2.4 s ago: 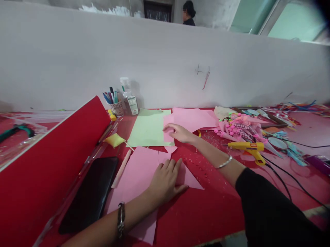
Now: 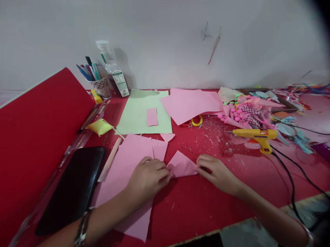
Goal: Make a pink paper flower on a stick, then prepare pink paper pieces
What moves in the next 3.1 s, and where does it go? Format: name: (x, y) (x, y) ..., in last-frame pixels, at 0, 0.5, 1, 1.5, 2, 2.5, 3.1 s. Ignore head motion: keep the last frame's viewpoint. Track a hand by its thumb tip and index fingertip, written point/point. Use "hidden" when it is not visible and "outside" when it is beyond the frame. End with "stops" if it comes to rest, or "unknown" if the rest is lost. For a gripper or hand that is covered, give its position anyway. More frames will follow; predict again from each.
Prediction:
left hand: (170, 174)/(166, 178) (167, 167)/(162, 175) (165, 167)/(163, 171) (161, 175)/(175, 167) stops
right hand: (196, 168)/(199, 175) (194, 164)/(202, 172) (194, 164)/(202, 171) (195, 163)/(202, 171) (183, 177)/(174, 173) (183, 189)/(175, 179) (213, 178)/(203, 173)

